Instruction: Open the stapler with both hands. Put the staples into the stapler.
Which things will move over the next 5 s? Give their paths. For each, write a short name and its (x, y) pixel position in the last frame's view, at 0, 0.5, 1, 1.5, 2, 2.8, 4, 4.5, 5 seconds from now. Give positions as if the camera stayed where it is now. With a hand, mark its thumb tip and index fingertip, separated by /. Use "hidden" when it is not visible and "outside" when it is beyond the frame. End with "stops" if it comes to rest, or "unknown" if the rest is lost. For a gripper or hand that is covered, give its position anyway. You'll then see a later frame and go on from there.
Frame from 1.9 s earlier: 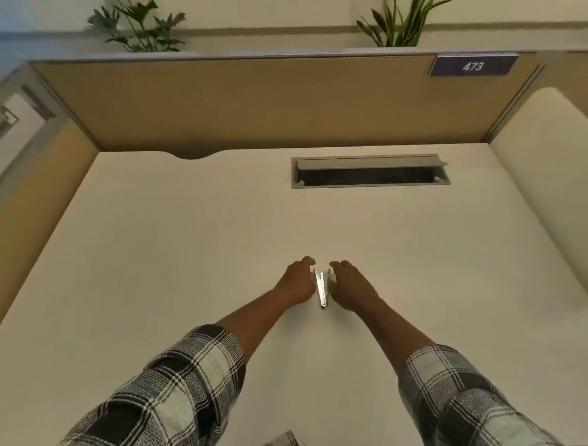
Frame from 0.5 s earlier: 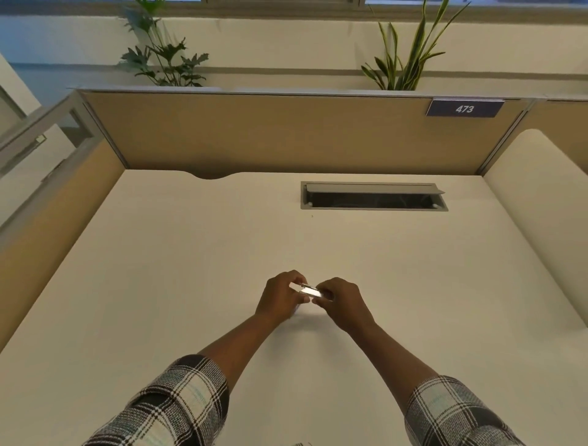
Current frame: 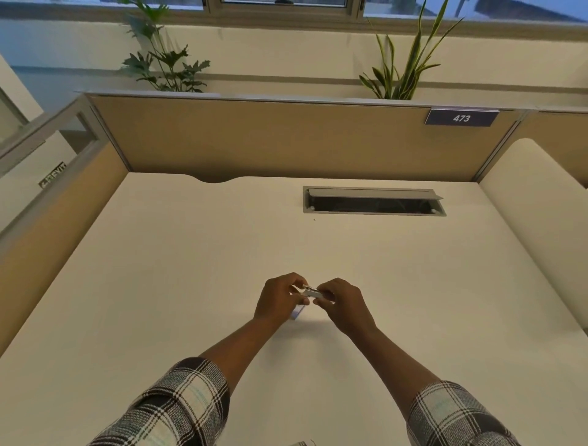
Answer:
silver metal stapler: (311, 292) (314, 293) (316, 291) (314, 294) (317, 292) (313, 289) (309, 299) (319, 298) (313, 313)
left hand: (306, 301)/(306, 290) (307, 305)/(306, 288) (310, 305)/(309, 283) (305, 302)/(307, 287) (307, 298)/(309, 284) (307, 296)/(314, 273) (278, 289)/(286, 285) (290, 311)/(298, 308) (311, 303)/(320, 315)
right hand: (316, 301)/(319, 293) (317, 302)/(320, 291) (317, 301)/(321, 288) (317, 302)/(320, 292) (318, 300)/(322, 291) (312, 298)/(319, 291) (327, 291)/(331, 290) (338, 286)/(349, 278) (325, 289)/(331, 276)

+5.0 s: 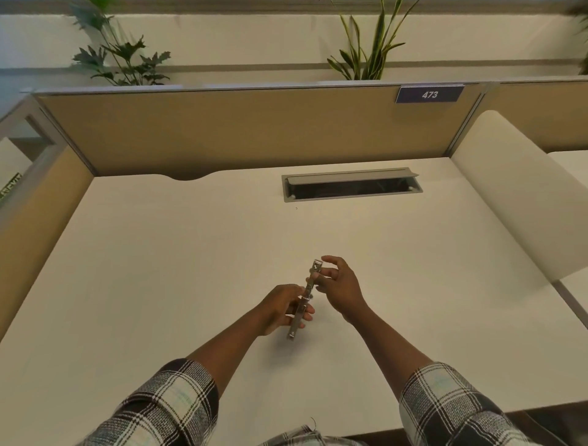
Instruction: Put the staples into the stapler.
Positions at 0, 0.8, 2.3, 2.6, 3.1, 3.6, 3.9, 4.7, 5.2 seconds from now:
silver metal stapler: (304, 300) (294, 305) (307, 283) (313, 283) (319, 279) (316, 280) (315, 281) (325, 282) (316, 287)
left hand: (301, 290)/(311, 301) (301, 280)/(311, 293) (306, 293)/(306, 299) (304, 294)/(306, 293) (325, 279)/(320, 293) (314, 291)/(312, 299) (313, 295)/(309, 292) (303, 301)/(327, 276) (306, 297)/(318, 294)
right hand: (313, 275)/(318, 261) (309, 282)/(307, 269) (317, 279)/(314, 279) (324, 280)/(318, 280) (324, 281)/(321, 282) (325, 278)/(320, 279) (324, 279)/(321, 279) (327, 287)/(327, 280) (336, 287)/(331, 283)

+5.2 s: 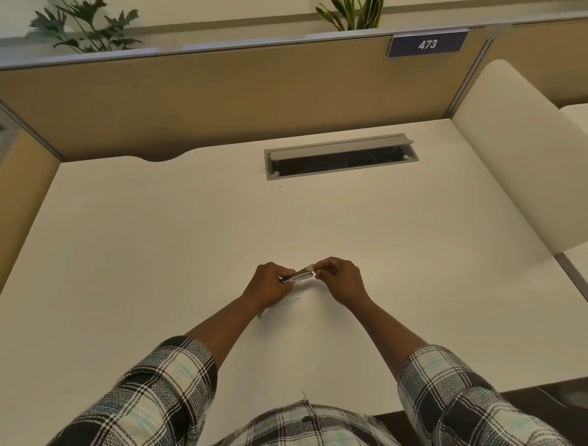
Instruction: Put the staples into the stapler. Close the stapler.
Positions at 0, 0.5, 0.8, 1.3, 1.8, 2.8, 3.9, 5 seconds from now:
silver metal stapler: (298, 275) (300, 274) (296, 278) (283, 298) (276, 299) (283, 287) (309, 267) (306, 270)
left hand: (287, 286)/(301, 282) (291, 281)/(298, 285) (292, 279)/(300, 286) (292, 276)/(304, 291) (287, 281)/(296, 293) (280, 289)/(290, 282) (300, 275)/(292, 268) (284, 304)/(290, 303)
right hand: (320, 274)/(314, 270) (317, 270)/(315, 264) (313, 263)/(309, 260) (309, 262)/(303, 264) (304, 262)/(296, 262) (303, 267)/(299, 264) (318, 273)/(317, 253) (311, 288)/(312, 292)

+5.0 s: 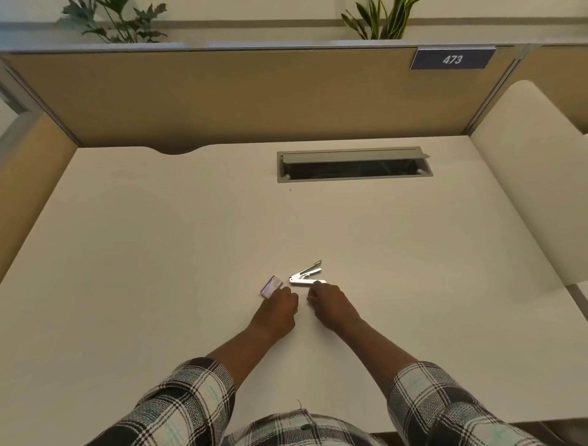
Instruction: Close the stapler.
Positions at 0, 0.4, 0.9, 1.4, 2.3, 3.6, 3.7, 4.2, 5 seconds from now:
small loose staple pieces: hidden hidden (231, 326) (101, 415) hidden hidden hidden hidden hidden
left hand: (284, 309)/(290, 309) (292, 307)/(289, 305) (226, 334)/(228, 330) (99, 420)/(90, 424) outside outside outside outside outside
right hand: (313, 296)/(314, 300) (303, 299)/(299, 301) (236, 326)/(232, 327) (107, 413)/(104, 419) outside outside outside outside (0, 409)/outside

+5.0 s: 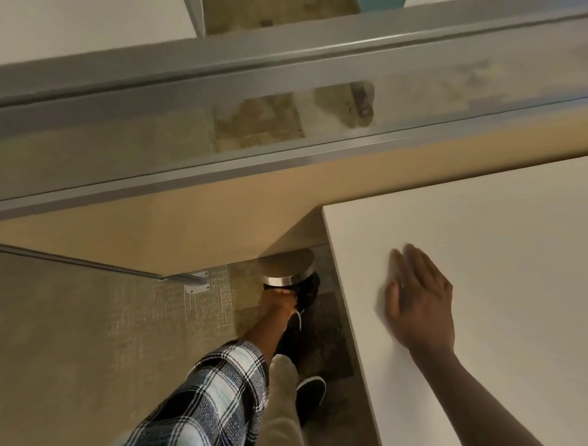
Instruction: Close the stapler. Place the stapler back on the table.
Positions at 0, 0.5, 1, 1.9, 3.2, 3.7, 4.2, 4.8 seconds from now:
left hand: (297, 300)/(293, 299) (297, 299)/(294, 298) (291, 293)/(290, 282) (533, 359)/(552, 304) outside outside outside outside
right hand: (393, 281)/(398, 255) (395, 280)/(399, 254) (395, 283)/(396, 254) (565, 406)/outside outside outside outside outside

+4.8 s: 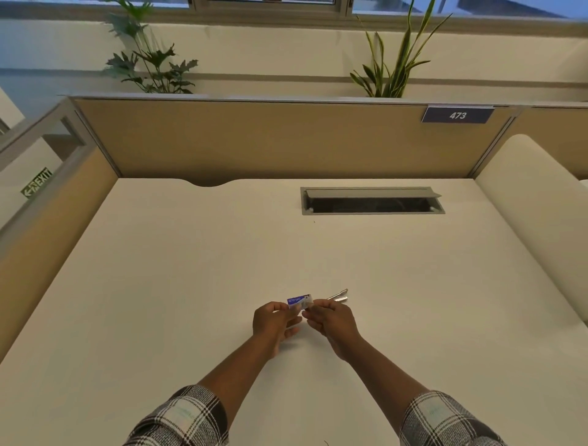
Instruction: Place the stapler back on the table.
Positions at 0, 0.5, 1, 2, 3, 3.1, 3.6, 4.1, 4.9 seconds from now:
small blue staple box: (300, 302) (300, 302) (298, 301) (294, 303) (294, 304) (293, 304) (295, 304) (293, 305) (282, 309)
left hand: (301, 308)/(293, 311) (293, 307)/(295, 305) (301, 303)/(295, 306) (298, 304)/(289, 308) (298, 305)/(289, 309) (298, 304)/(289, 308) (299, 305)/(289, 310) (295, 306)/(288, 310) (283, 310)/(276, 310)
right hand: (310, 305)/(309, 306) (327, 305)/(322, 298) (315, 304)/(313, 306) (302, 302)/(312, 315) (302, 305)/(323, 312) (301, 305)/(319, 318) (295, 302)/(315, 316) (312, 303)/(310, 306) (313, 324)/(312, 327)

